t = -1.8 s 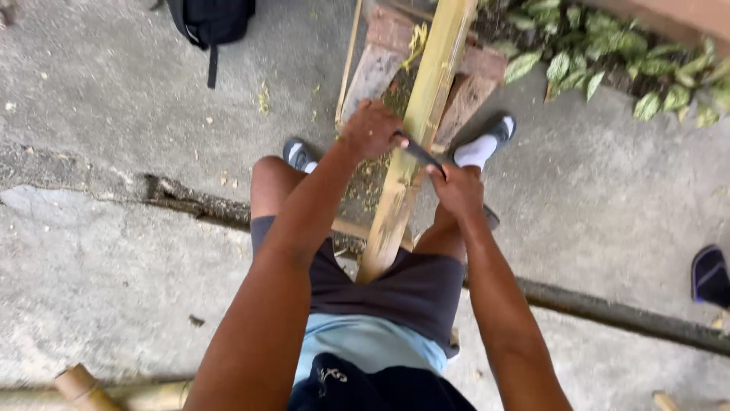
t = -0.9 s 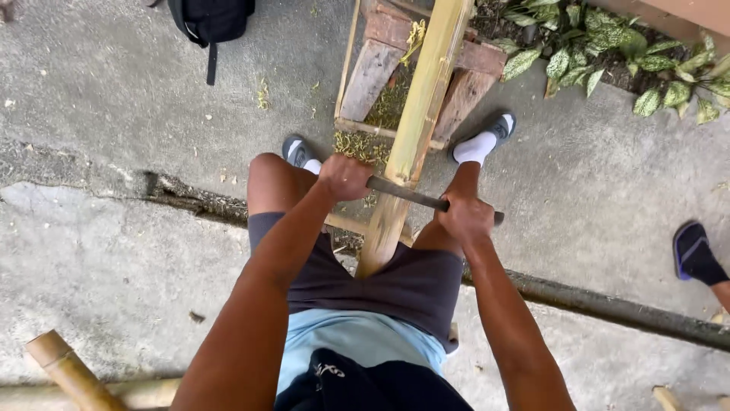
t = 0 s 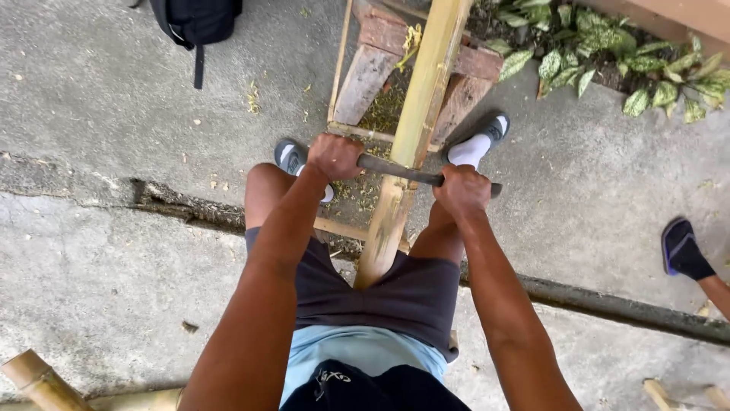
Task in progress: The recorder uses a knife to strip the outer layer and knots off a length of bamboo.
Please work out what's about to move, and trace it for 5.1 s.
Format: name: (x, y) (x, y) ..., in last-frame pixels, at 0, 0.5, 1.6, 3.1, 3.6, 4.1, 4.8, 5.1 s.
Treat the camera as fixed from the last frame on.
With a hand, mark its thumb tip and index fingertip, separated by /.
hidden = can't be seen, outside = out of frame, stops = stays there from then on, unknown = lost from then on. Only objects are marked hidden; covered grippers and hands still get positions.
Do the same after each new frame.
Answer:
long dark-bladed knife: (413, 175) (420, 142) (417, 188) (464, 10) (414, 122) (412, 144) (417, 105) (419, 99)
left hand: (358, 161)/(351, 156) (367, 133)/(359, 131) (365, 174)/(360, 169) unknown
right hand: (440, 175)/(447, 173) (450, 152)/(457, 152) (442, 194)/(448, 195) (493, 28)/(508, 32) (443, 138)/(446, 135) (436, 157)/(443, 150) (446, 119)/(453, 117) (450, 111)/(455, 112)

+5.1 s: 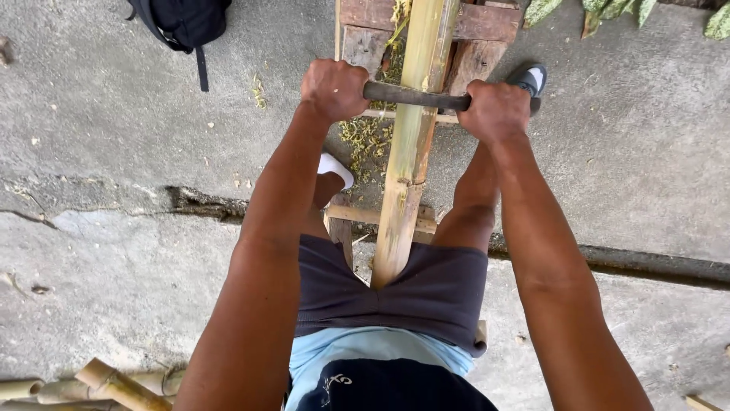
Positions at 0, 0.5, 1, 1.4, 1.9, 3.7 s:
long dark-bladed knife: (427, 98) (440, 62) (435, 97) (431, 122) (425, 177) (459, 27)
left hand: (361, 100)/(354, 94) (370, 56)/(363, 56) outside (366, 118)/(360, 119) (366, 171)/(364, 164) unknown
right hand: (465, 106)/(472, 106) (480, 69)/(495, 69) unknown

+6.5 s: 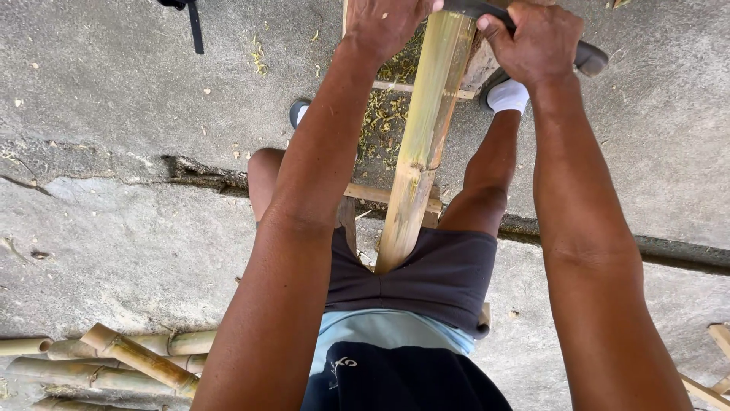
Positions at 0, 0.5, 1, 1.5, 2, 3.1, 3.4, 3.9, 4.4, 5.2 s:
long dark-bladed knife: (479, 8) (447, 115) (438, 179) (439, 168) (436, 186) (438, 166) (435, 160) (437, 173) (427, 197) (423, 185)
left hand: outside/(418, 4) (419, 114)/(400, 99) (408, 176)/(392, 162) (414, 164)/(398, 151) (410, 174)/(394, 162) (414, 160)/(395, 147) (415, 156)/(399, 145) (400, 164)/(385, 153) (386, 186)/(370, 175) (381, 194)/(366, 178)
right hand: (484, 27)/(499, 20) (447, 125)/(472, 133) (436, 183)/(459, 192) (442, 170)/(461, 182) (438, 187)/(459, 199) (439, 175)/(459, 192) (438, 171)/(460, 187) (439, 177)/(458, 188) (441, 193)/(460, 208) (445, 217)/(454, 210)

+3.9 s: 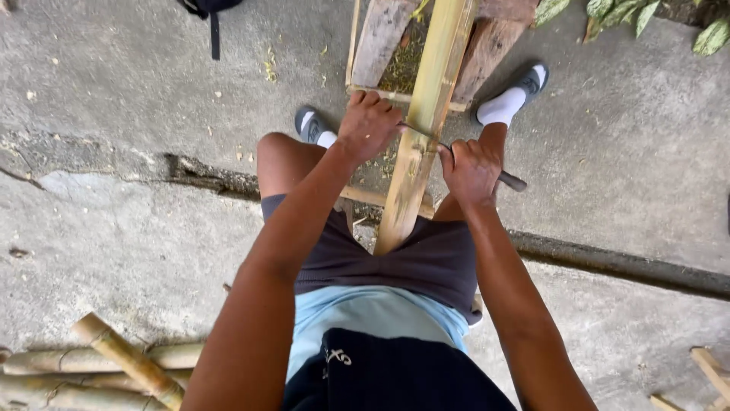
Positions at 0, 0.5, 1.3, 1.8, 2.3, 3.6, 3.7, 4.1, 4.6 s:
long dark-bladed knife: (436, 143) (426, 168) (423, 157) (423, 167) (422, 168) (418, 166) (422, 164) (420, 167) (425, 160)
left hand: (403, 132)/(390, 123) (389, 157)/(374, 147) (384, 162)/(371, 148) (380, 148)/(367, 140) (376, 145)/(372, 142) (379, 155)/(368, 139) (372, 149)/(371, 143) (378, 140)/(375, 141) (379, 147)/(366, 148)
right hand: (437, 148)/(455, 160) (440, 164)/(456, 181) (442, 189)/(450, 185) (441, 175)/(451, 183) (444, 180)/(451, 189) (432, 173)/(447, 176) (439, 178)/(451, 179) (439, 174)/(454, 179) (446, 172)/(460, 181)

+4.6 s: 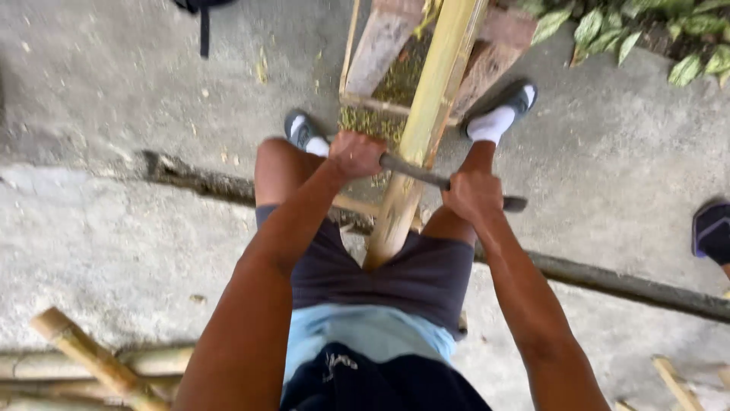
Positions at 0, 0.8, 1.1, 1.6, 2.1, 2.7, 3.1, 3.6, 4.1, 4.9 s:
long dark-bladed knife: (427, 177) (439, 132) (441, 120) (441, 111) (441, 150) (443, 161) (445, 148) (441, 166) stops
left hand: (384, 161)/(370, 161) (392, 113)/(382, 115) (399, 111)/(394, 98) (416, 103)/(403, 92) (415, 144)/(401, 134) (417, 155)/(406, 143) (426, 142)/(414, 132) (423, 153)/(411, 142) stops
right hand: (447, 189)/(459, 198) (458, 142)/(472, 148) (448, 130)/(467, 121) (444, 118)/(465, 127) (442, 158)/(462, 166) (446, 168)/(463, 174) (450, 161)/(461, 171) (445, 174)/(456, 188) (446, 172)/(458, 185) (448, 172)/(462, 184)

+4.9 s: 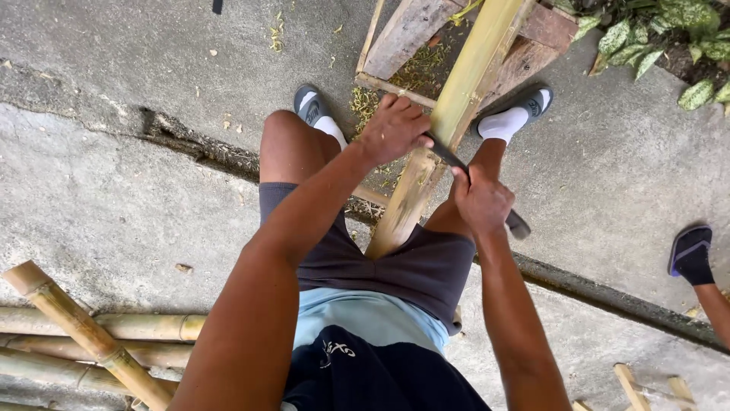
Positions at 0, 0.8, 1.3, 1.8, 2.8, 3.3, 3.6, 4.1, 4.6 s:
long dark-bladed knife: (452, 160) (451, 157) (455, 130) (459, 135) (438, 206) (440, 193) stops
left hand: (436, 145)/(420, 133) (433, 142)/(423, 128) (441, 122)/(431, 108) (438, 127)/(430, 112) (434, 191)/(414, 163) (444, 144)/(412, 152) (440, 136)/(410, 149) (433, 132)/(412, 149) (440, 131)/(416, 156)
right hand: (458, 167)/(470, 181) (458, 164)/(471, 177) (459, 152)/(470, 166) (458, 156)/(468, 169) (460, 215)/(467, 215) (433, 208)/(453, 205) (455, 196)/(461, 194) (444, 196)/(454, 195) (447, 196)/(452, 195)

